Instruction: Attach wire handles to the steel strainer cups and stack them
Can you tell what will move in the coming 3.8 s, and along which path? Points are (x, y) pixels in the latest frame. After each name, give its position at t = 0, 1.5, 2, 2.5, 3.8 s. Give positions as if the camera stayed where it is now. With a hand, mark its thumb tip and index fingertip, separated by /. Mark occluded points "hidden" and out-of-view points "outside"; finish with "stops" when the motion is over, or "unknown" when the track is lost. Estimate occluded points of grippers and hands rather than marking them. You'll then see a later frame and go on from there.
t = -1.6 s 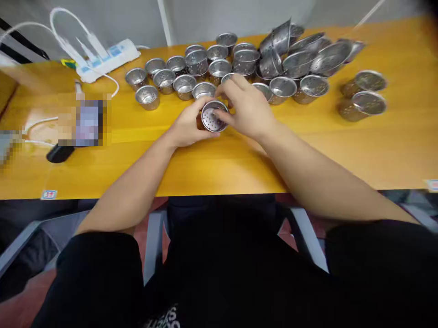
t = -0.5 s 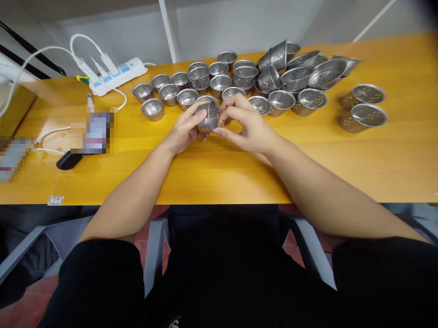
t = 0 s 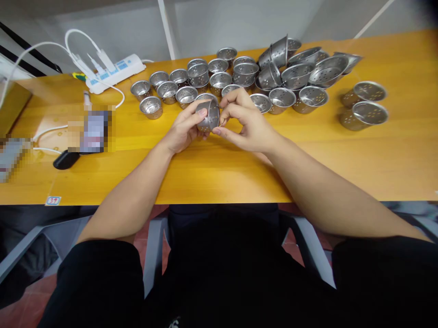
perforated steel strainer cup: (207, 117) (131, 129) (127, 115) stops
perforated steel strainer cup: (151, 108) (151, 108) (151, 108) (151, 107) (207, 121)
left hand: (207, 107)/(214, 104) (151, 132)/(147, 121) (149, 125)/(138, 111) (165, 109)/(163, 101) (217, 140)/(214, 110)
right hand: (209, 136)/(211, 125) (229, 146)/(235, 138) (245, 146)/(251, 137) (254, 139)/(257, 131) (206, 130)/(219, 130)

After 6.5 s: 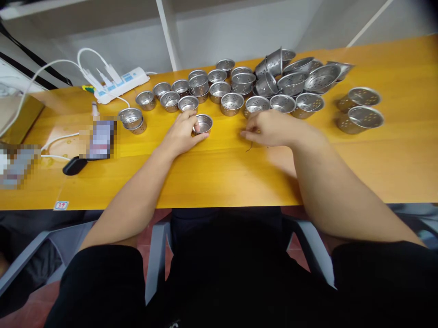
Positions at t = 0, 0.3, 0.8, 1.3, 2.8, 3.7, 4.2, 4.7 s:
perforated steel strainer cup: (202, 125) (198, 126) (198, 126) (208, 128) (207, 129) (207, 129) (150, 93) (125, 110)
left hand: (202, 137)/(197, 132) (200, 137)/(199, 120) (205, 139)/(199, 104) (215, 149)/(209, 109) (211, 119)/(213, 119) (212, 120)/(212, 122) (167, 103)/(138, 75) (135, 121)/(125, 107)

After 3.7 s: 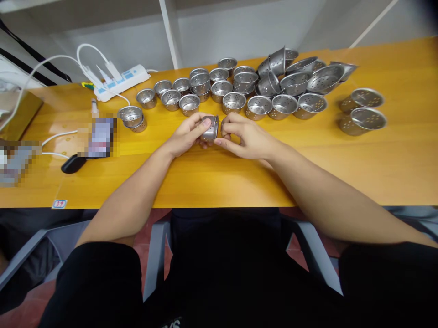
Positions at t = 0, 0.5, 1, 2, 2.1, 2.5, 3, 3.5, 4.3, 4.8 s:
perforated steel strainer cup: (209, 128) (151, 91) (125, 108) (129, 109) stops
perforated steel strainer cup: (190, 104) (190, 104) (190, 104) (189, 105) (190, 112) (193, 121) (211, 126) (212, 127) (209, 124) (116, 92)
left hand: (214, 119)/(213, 121) (168, 101)/(139, 72) (136, 119)/(125, 105) (201, 131)/(197, 111) (201, 131)/(197, 116) (204, 134)/(191, 98) (218, 142)/(217, 114) (221, 143)/(220, 115) (217, 139)/(215, 111) (134, 90)/(105, 88)
right hand: (213, 143)/(224, 144) (240, 148)/(247, 143) (241, 146)/(248, 144) (234, 126)/(236, 128) (232, 124)/(235, 126) (227, 124)/(230, 126) (216, 141)/(212, 139) (210, 139)/(212, 132) (216, 130)/(220, 122) (221, 143)/(228, 137)

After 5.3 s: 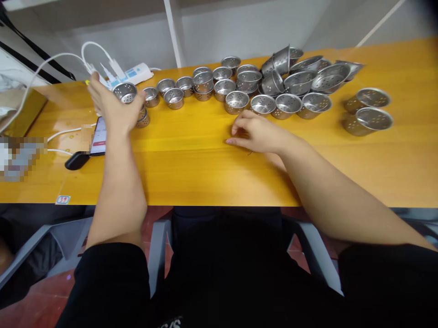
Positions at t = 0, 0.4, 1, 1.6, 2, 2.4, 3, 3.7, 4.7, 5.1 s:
perforated steel strainer cup: (174, 97) (174, 96) (184, 111) (215, 125) (218, 131) (211, 123) (211, 123) (142, 64) (118, 86) (119, 84)
right hand: (226, 143)/(233, 137) (236, 142)/(246, 137) (242, 124)/(254, 129) (216, 129)/(220, 113) (220, 130)/(217, 115) (215, 136)/(217, 132) (217, 141)/(222, 132) (231, 142)/(240, 137) (232, 127)/(238, 127) (231, 123)/(232, 106)

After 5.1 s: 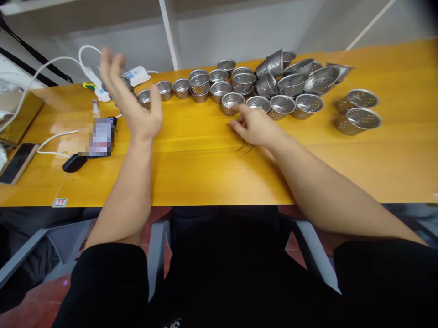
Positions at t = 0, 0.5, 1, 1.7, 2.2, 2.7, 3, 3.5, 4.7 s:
perforated steel strainer cup: (232, 103) (228, 109) (211, 120) (211, 123) (211, 125) (176, 114) stops
perforated steel strainer cup: (144, 97) (144, 97) (144, 97) (144, 97) (144, 97) (144, 97) (144, 97) (144, 99) (215, 114)
left hand: (154, 95)/(122, 59) (209, 139)/(204, 107) (219, 139)/(214, 107) (218, 140)/(217, 107) (218, 143)/(217, 112) (184, 123)/(174, 107) (180, 121)/(165, 100) (175, 105)/(163, 97) (225, 133)/(219, 109)
right hand: (229, 124)/(229, 108) (227, 122)/(227, 119) (212, 145)/(210, 138) (210, 135)/(220, 131) (210, 135)/(221, 133) (220, 138)/(228, 134) (227, 141)/(232, 135) (226, 142)/(233, 136) (217, 133)/(217, 129)

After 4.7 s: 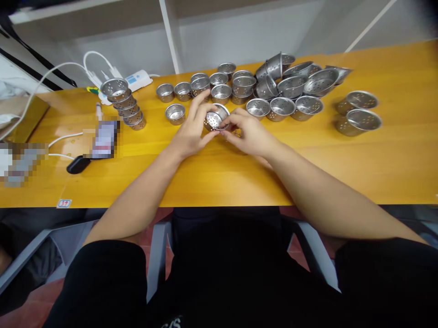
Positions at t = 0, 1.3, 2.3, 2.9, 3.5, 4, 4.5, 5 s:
perforated steel strainer cup: (216, 118) (208, 126) (191, 106) (172, 108) stops
perforated steel strainer cup: (258, 108) (258, 108) (258, 108) (258, 108) (256, 110) (226, 110) (210, 124) (211, 129)
left hand: (226, 135)/(219, 112) (211, 133)/(213, 121) (199, 119)/(181, 90) (184, 111)/(167, 98) (189, 110)/(171, 86) (217, 138)/(208, 103) (214, 137)/(213, 117) (213, 146)/(215, 119)
right hand: (217, 135)/(218, 131) (215, 145)/(219, 138) (223, 142)/(230, 136) (224, 147)/(230, 140) (242, 119)/(252, 111) (222, 126)/(227, 124) (217, 143)/(222, 137) (219, 144)/(222, 138)

